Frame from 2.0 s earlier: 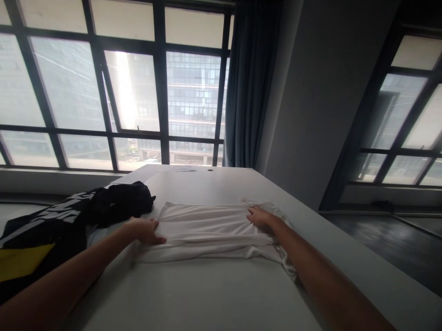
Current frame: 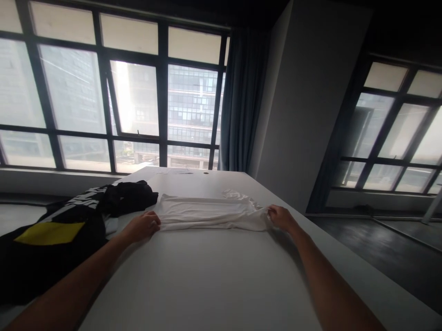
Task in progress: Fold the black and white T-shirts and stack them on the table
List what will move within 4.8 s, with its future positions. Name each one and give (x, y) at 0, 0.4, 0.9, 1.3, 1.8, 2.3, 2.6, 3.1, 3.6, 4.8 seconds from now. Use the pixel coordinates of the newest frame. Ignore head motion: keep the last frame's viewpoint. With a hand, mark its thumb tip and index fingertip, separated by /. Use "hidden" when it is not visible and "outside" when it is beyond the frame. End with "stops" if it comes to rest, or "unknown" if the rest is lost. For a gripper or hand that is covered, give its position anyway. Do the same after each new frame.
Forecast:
white T-shirt: (213, 213) (216, 213) (215, 220) (216, 220) (218, 229) (215, 226) (214, 228) (209, 230) (200, 231) (210, 210)
left hand: (159, 225)/(159, 225) (158, 219)/(157, 223) (160, 229)/(158, 231) (160, 222)/(157, 225) (164, 230)/(164, 227) (151, 244)/(150, 244) (167, 232)/(168, 225) (151, 238)/(156, 225) (170, 203)/(166, 199) (149, 227)/(146, 228)
right hand: (268, 210)/(263, 211) (279, 207)/(273, 207) (269, 225)/(272, 226) (272, 224)/(271, 224) (265, 219)/(264, 218) (262, 227)/(261, 222) (259, 225)/(257, 219) (260, 237)/(256, 225) (231, 203)/(235, 199) (268, 235)/(277, 237)

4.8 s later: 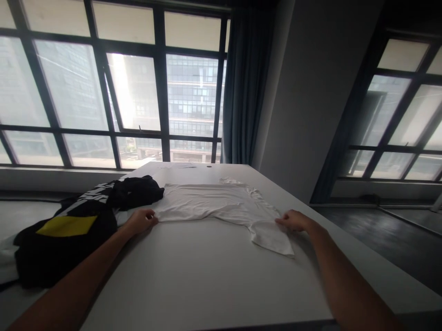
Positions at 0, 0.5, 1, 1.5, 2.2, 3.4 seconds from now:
white T-shirt: (215, 203) (216, 205) (213, 210) (213, 210) (214, 210) (215, 217)
left hand: (158, 220)/(155, 221) (155, 207)/(154, 211) (154, 216)/(149, 218) (142, 228)/(153, 219) (152, 221)/(151, 221) (157, 213)/(158, 210)
right hand: (273, 226)/(282, 228) (275, 219)/(277, 219) unknown

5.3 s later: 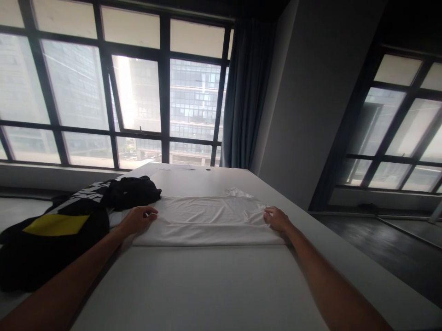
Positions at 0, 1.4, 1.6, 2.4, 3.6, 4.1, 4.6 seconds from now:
white T-shirt: (209, 222) (213, 226) (211, 233) (211, 232) (210, 227) (207, 235) (201, 235)
left hand: (157, 215)/(157, 215) (160, 238)/(162, 222) (157, 237)/(160, 226) (162, 233)/(161, 230) (169, 228)/(170, 217) (163, 216)/(164, 213) (162, 206)/(162, 204)
right hand: (265, 214)/(262, 212) (265, 234)/(270, 220) unknown

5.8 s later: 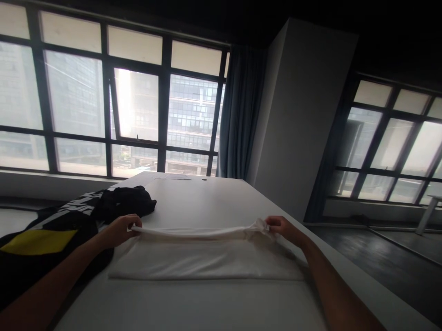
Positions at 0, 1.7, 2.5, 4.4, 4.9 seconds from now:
white T-shirt: (204, 254) (209, 234) (209, 234) (201, 244) (193, 233)
left hand: (140, 232)/(139, 230) (144, 241)/(131, 241) (141, 244)/(144, 236) (161, 270)/(175, 240) (166, 249)/(172, 246)

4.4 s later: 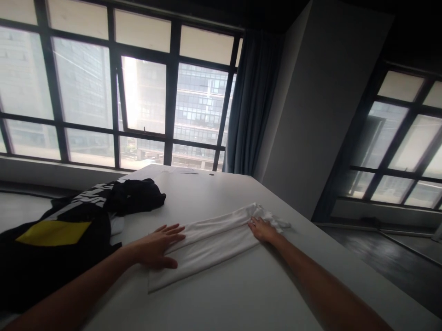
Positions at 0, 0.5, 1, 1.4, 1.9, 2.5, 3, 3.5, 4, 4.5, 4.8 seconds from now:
white T-shirt: (214, 242) (203, 230) (215, 238) (225, 245) (231, 247) (227, 238) (227, 239) (228, 240) (229, 239) (230, 239) (231, 246)
left hand: (174, 267)/(186, 236) (179, 246)/(184, 243) (203, 276)/(207, 269) (198, 271)/(212, 268) (212, 272)/(212, 273) (213, 229)/(207, 227) (210, 251)/(208, 231) (215, 256)/(211, 247) (216, 253)/(206, 248) (215, 269)/(213, 258) (209, 279)/(211, 262)

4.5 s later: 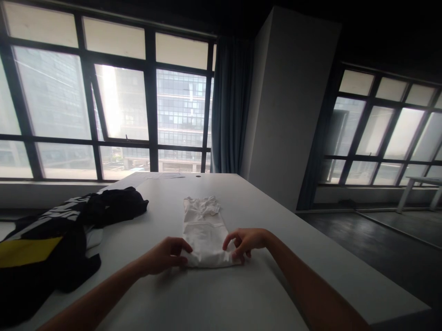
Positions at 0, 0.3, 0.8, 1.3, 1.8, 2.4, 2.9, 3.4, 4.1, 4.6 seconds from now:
white T-shirt: (206, 234) (206, 240) (207, 248) (208, 247) (209, 245) (207, 246) (205, 244) (203, 241) (203, 244) (201, 249)
left hand: (190, 264)/(191, 254) (181, 272)/(188, 258) (191, 239)/(186, 229) (191, 228)/(185, 230) (188, 228)/(183, 218) (184, 256)/(196, 243) (189, 254)/(193, 253) (186, 230)/(181, 223) (186, 253)/(189, 238) (187, 253)/(186, 257)
right hand: (234, 260)/(225, 251) (240, 265)/(231, 257) (219, 232)/(219, 224) (222, 229)/(218, 220) (223, 227)/(221, 222) (233, 243)/(219, 236) (225, 245)/(220, 245) (214, 226)/(217, 221) (219, 237)/(216, 231) (221, 244)/(218, 240)

